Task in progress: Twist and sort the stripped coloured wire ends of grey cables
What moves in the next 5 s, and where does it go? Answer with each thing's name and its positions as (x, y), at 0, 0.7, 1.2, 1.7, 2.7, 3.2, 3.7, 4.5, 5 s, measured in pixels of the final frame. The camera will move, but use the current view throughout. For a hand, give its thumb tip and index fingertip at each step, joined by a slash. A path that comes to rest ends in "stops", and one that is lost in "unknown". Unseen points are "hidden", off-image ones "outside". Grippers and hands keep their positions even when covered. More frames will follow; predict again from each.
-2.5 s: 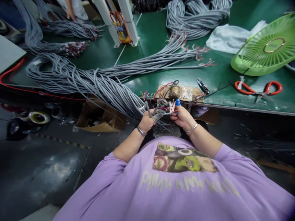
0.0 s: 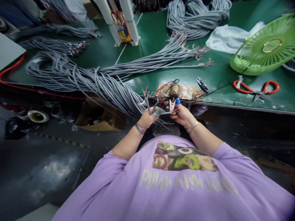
left hand: (164, 110)/(162, 115) (164, 115)/(158, 120) (165, 125)/(164, 124) (163, 123)/(166, 118) (165, 126)/(165, 121) (151, 116)/(149, 118) (150, 125)/(151, 127) (155, 128)/(156, 128) (161, 135)/(162, 133)
right hand: (175, 95)/(171, 106) (179, 96)/(172, 109) (177, 120)/(176, 119) (178, 119)/(180, 121) (175, 118)/(178, 123) (165, 123)/(166, 108) (160, 121)/(165, 125) (163, 128)/(159, 127) (167, 119)/(176, 123)

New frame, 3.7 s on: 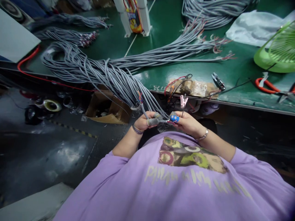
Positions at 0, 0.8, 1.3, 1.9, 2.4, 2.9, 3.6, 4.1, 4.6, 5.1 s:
left hand: (159, 121)/(159, 123) (164, 124)/(164, 125) (170, 131)/(170, 130) (176, 109)/(175, 109) (179, 111)/(177, 111) (179, 114)/(176, 115) (174, 124)/(171, 123) (172, 125)/(172, 125) (175, 121)/(172, 117) (169, 117)/(167, 116)
right hand: (170, 118)/(174, 122) (172, 125)/(168, 123) (176, 115)/(185, 121) (190, 91)/(182, 105) (190, 89)/(181, 102) (192, 90)/(181, 102) (193, 99)/(185, 110) (182, 119)/(182, 112) (184, 111)/(185, 114) (183, 118)/(181, 113)

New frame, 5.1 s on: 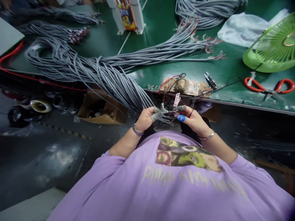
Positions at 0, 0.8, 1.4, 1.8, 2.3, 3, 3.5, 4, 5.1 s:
left hand: (164, 116)/(162, 115) (168, 128)/(166, 125) (167, 130)/(167, 127) (167, 130)/(165, 127) (153, 120)/(154, 120) (155, 127)/(154, 129) (168, 129)/(166, 127) (165, 125)/(163, 126) (164, 129)/(163, 129)
right hand: (177, 117)/(176, 112) (170, 122)/(173, 123) (170, 129)/(173, 123) (170, 120)/(174, 116) (176, 116)/(178, 112) (181, 116)/(179, 120) (166, 119)/(173, 123) (182, 114)/(180, 122) (175, 127)/(175, 125)

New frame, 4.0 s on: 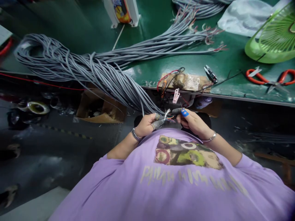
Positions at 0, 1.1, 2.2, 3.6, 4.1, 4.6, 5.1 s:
left hand: (164, 123)/(162, 123) (164, 126)/(163, 126) (157, 125)/(155, 124) (159, 126)/(158, 127) (163, 126)/(162, 125) (171, 105)/(168, 106) (174, 107)/(170, 107)
right hand: (181, 111)/(180, 119) (175, 124)/(175, 122) (179, 120)/(184, 122) (166, 122)/(162, 123) (175, 106)/(181, 113) (182, 90)/(179, 100) (180, 84)/(174, 96)

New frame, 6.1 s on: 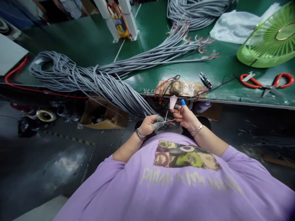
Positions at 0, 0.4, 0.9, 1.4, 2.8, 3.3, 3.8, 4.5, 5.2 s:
bundle of grey cables with stripped ends: (104, 85) (104, 84) (103, 84) (103, 82) (95, 82) stops
lilac flip-lid water bottle: (202, 107) (202, 107) (202, 107) (202, 107) (202, 107) hidden hidden (267, 130) (252, 81)
left hand: (166, 125)/(163, 124) (166, 120)/(164, 119) (171, 115)/(167, 115) (169, 122)/(166, 121) (147, 89)/(147, 85) (155, 87)/(159, 81) (155, 85)/(159, 81) (154, 82)/(156, 81) (154, 83)/(156, 82)
right hand: (181, 96)/(176, 108) (175, 95)/(172, 104) (176, 92)/(172, 103) (182, 96)/(175, 106) (213, 109)/(209, 104) unknown

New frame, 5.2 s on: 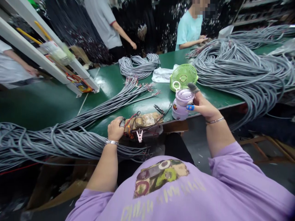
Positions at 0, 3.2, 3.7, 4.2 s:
lilac flip-lid water bottle: (183, 104) hidden hidden (143, 156)
left hand: (123, 122)/(125, 120) (124, 123)/(127, 119) (123, 122)/(125, 119) (103, 150)/(112, 126)

